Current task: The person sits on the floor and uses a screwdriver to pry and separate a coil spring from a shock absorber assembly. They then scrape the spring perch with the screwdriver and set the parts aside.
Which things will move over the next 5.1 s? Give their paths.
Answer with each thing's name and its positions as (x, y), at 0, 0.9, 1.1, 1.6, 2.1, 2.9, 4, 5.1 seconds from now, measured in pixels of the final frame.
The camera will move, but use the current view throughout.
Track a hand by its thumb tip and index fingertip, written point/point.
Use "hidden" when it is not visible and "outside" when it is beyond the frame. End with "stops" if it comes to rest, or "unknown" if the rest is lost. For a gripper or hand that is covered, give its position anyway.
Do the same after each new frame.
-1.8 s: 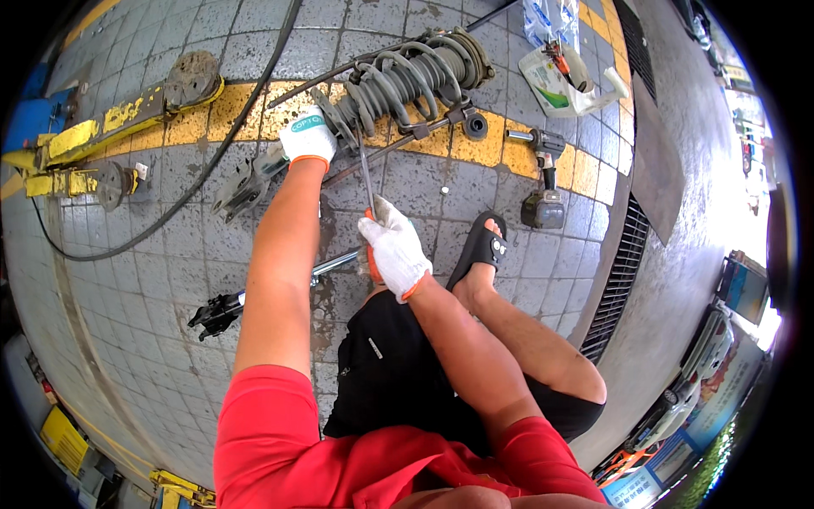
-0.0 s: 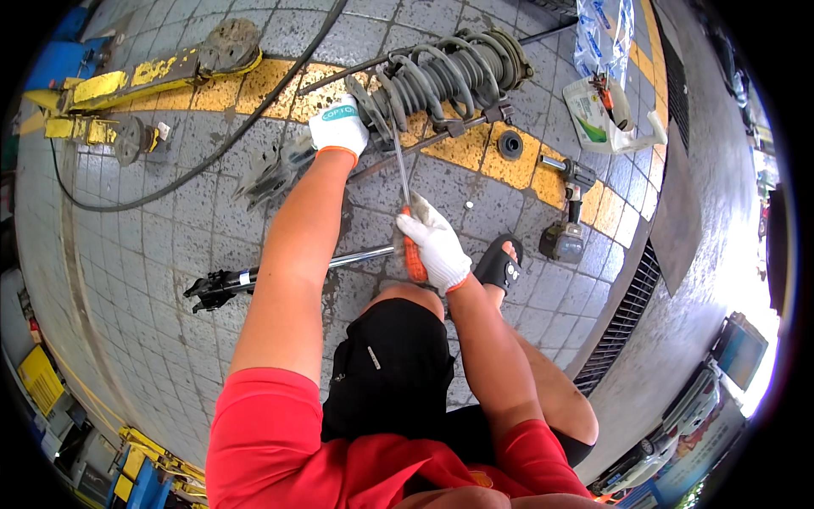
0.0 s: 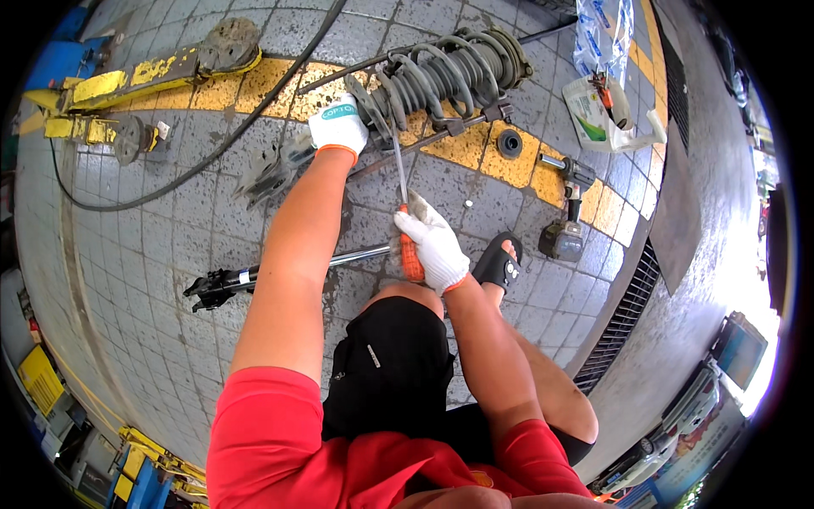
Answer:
orange-handled screwdriver: (403, 200) (419, 185) (424, 197) (433, 214) (425, 207) (411, 193) (359, 126) (398, 164)
coil spring with compressor clamps: (443, 76) (443, 76) (443, 76) (446, 79) (452, 82) (450, 89) (459, 70) (447, 78)
right hand: (397, 218)/(399, 194) (411, 192)/(409, 204) (418, 204)/(415, 213) (434, 225)/(425, 222) (423, 218)/(416, 226) (407, 184)/(396, 196) (369, 106)/(356, 107) (388, 139)/(379, 152)

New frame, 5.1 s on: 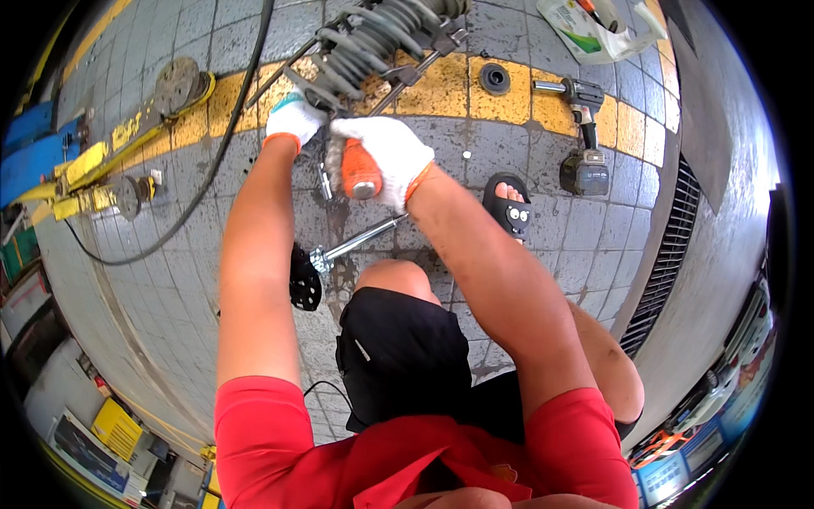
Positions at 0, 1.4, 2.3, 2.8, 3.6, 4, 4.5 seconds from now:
orange-handled screwdriver: (351, 143) (376, 202) (376, 197) (408, 190) (401, 166) (364, 189) (402, 157)
worn grey shock absorber: (308, 106) (305, 115) (305, 112) (305, 121) (294, 126) (299, 124) (314, 121)
coil spring with compressor clamps: (379, 33) (381, 40) (364, 37) (383, 42) (399, 39) (395, 33) (392, 32)
left hand: (314, 114)/(300, 107) (325, 118)/(304, 101) (322, 130)/(300, 98) (326, 127)/(300, 110) (318, 129)/(302, 123) (321, 126)/(306, 119) (322, 124)/(308, 113)
right hand: (331, 122)/(328, 137) (363, 206)/(366, 189) (362, 211)/(363, 197) (403, 201)/(394, 193) (397, 179)/(394, 179) (358, 195)/(364, 181) (403, 175)/(389, 169)

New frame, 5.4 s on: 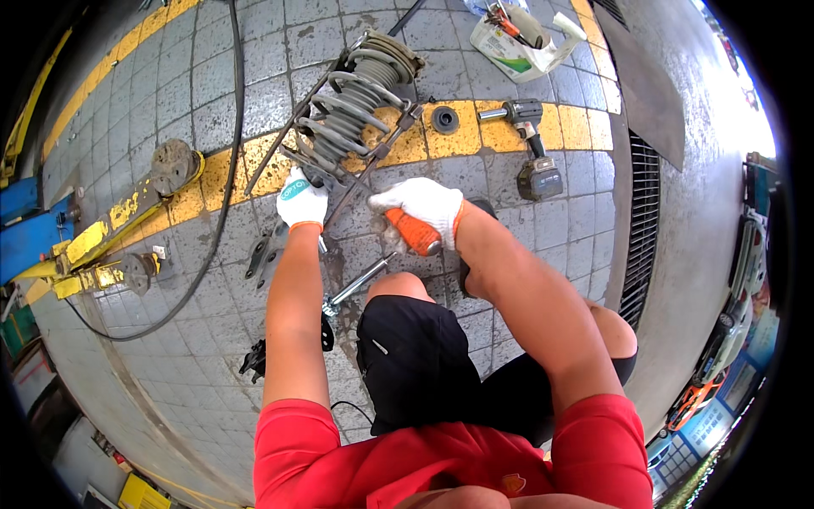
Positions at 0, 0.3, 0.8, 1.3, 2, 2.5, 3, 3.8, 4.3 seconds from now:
orange-handled screwdriver: (382, 205) (337, 224) (264, 194) (276, 199) (428, 205) (427, 195) hidden hidden hidden
worn grey shock absorber: (310, 182) (305, 182) (302, 172) (305, 169) (313, 184) (315, 183) (326, 177) (283, 248) (309, 170)
coil spring with compressor clamps: (355, 102) (345, 105) (369, 107) (370, 105) (366, 111) (371, 110) (385, 111) stops
left hand: (321, 177)/(302, 174) (320, 183)/(300, 174) (310, 199)/(287, 187) (308, 192)/(286, 179) (323, 185)/(304, 176) (322, 187)/(304, 180) (325, 184)/(307, 178) stops
right hand: (368, 202)/(372, 218) (331, 202)/(329, 217) (272, 173)/(267, 182) (294, 201)/(295, 197) (439, 234)/(438, 223) (463, 223)/(446, 200) (429, 209)/(420, 194) (313, 209)/(328, 192) (329, 215)/(349, 200)

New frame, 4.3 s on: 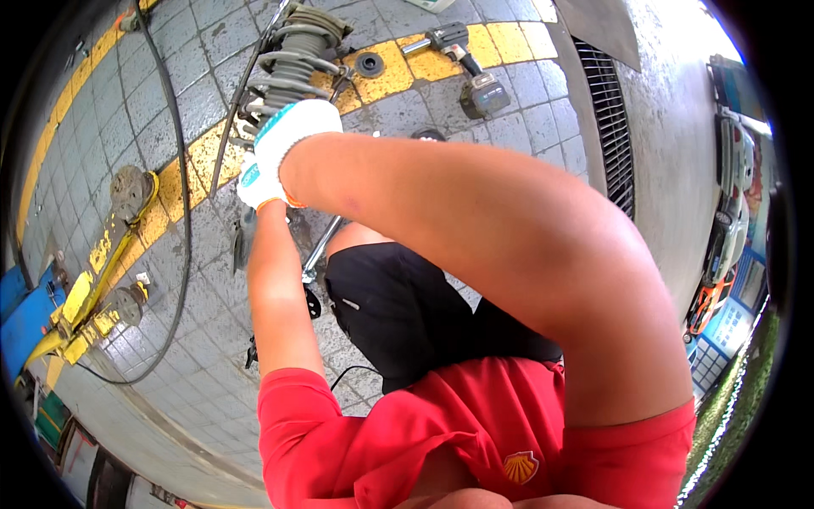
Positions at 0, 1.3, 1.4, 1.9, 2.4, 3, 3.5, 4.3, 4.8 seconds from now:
orange-handled screwdriver: hidden (365, 135) (366, 143) (351, 169) (361, 145) (335, 173) (326, 172) (313, 167) (311, 162)
worn grey shock absorber: (254, 150) (261, 165) (262, 164) (264, 164) (265, 163) stops
right hand: (261, 174)/(282, 157) (392, 135)/(393, 145) (388, 144)/(387, 154) (363, 173)/(359, 181) (375, 153)/(375, 152) (340, 179)/(340, 188) (315, 157)/(323, 187) (300, 160)/(309, 172) (293, 160)/(292, 168)

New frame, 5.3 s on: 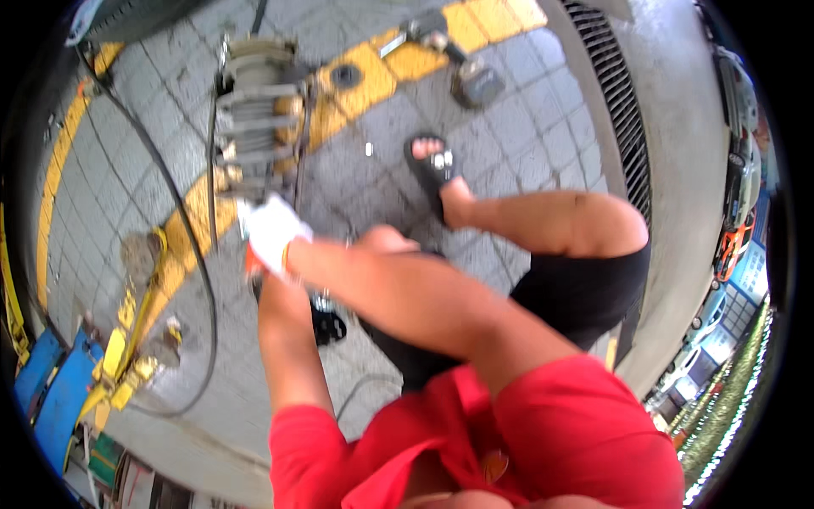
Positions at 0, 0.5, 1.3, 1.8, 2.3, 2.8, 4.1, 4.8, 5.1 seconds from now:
orange-handled screwdriver: (252, 255) (328, 235) (346, 204) (434, 129) (400, 140) stops
worn grey shock absorber: (261, 195) (261, 202) (262, 200) (263, 202) (263, 205) (265, 208) (269, 270) (245, 334) (267, 377)
coil spring with compressor clamps: (258, 115) (258, 115) (258, 115) (258, 115) (246, 121) (261, 118) (279, 91) (274, 82) (261, 83)
left hand: (270, 210)/(249, 211) (268, 201)/(249, 203) (270, 199)/(254, 203) (267, 200)/(250, 204) (270, 204)/(252, 206) (269, 209)/(249, 206) (274, 282)/(260, 278) (263, 345)/(251, 346) (293, 382)/(270, 382)
right hand: (242, 231)/(243, 226) (309, 230)/(305, 208) (350, 206)/(347, 188) (449, 125)/(444, 120) (228, 117)/(239, 104) (241, 110)/(249, 102) (249, 71)/(266, 68) (253, 57)/(258, 48) (252, 59)/(251, 42)

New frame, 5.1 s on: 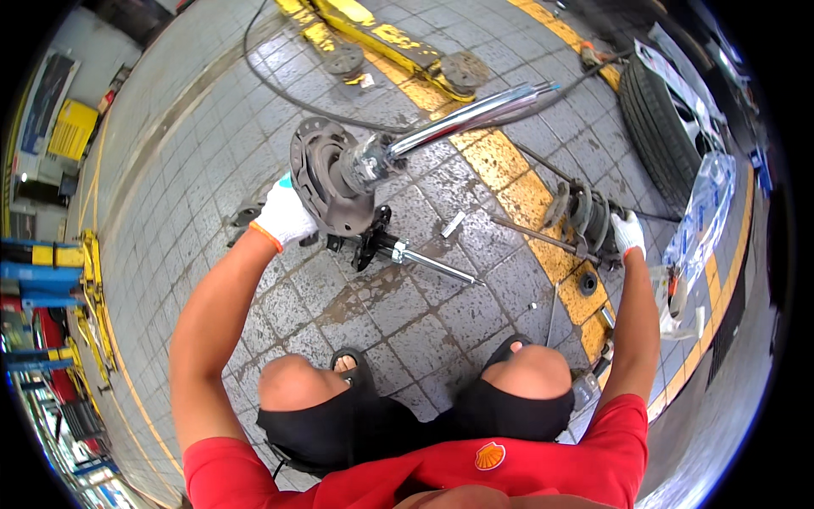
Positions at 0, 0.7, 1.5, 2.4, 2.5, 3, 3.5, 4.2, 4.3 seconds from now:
orange-handled screwdriver: (551, 321) (551, 321) (516, 481) (459, 450) (458, 449) (451, 431) (450, 437) (441, 435) (443, 437)
worn grey shock absorber: (350, 169) (352, 285) (483, 366) (476, 355) (472, 350) (479, 356) (476, 366) stops
left hand: (337, 200)/(338, 171) (334, 313)/(342, 293) (450, 379)/(460, 350) (461, 361)/(466, 341) (455, 359)/(461, 339) (461, 367)/(468, 345) (461, 375)/(470, 349) stops
right hand: (614, 213)/(622, 211) (547, 364)/(561, 354) (497, 482)/(510, 477) (445, 463)/(453, 446) (447, 461)/(453, 445) (446, 443)/(445, 433) (439, 447)/(436, 438) (431, 441)/(433, 437) (434, 442)/(436, 438)

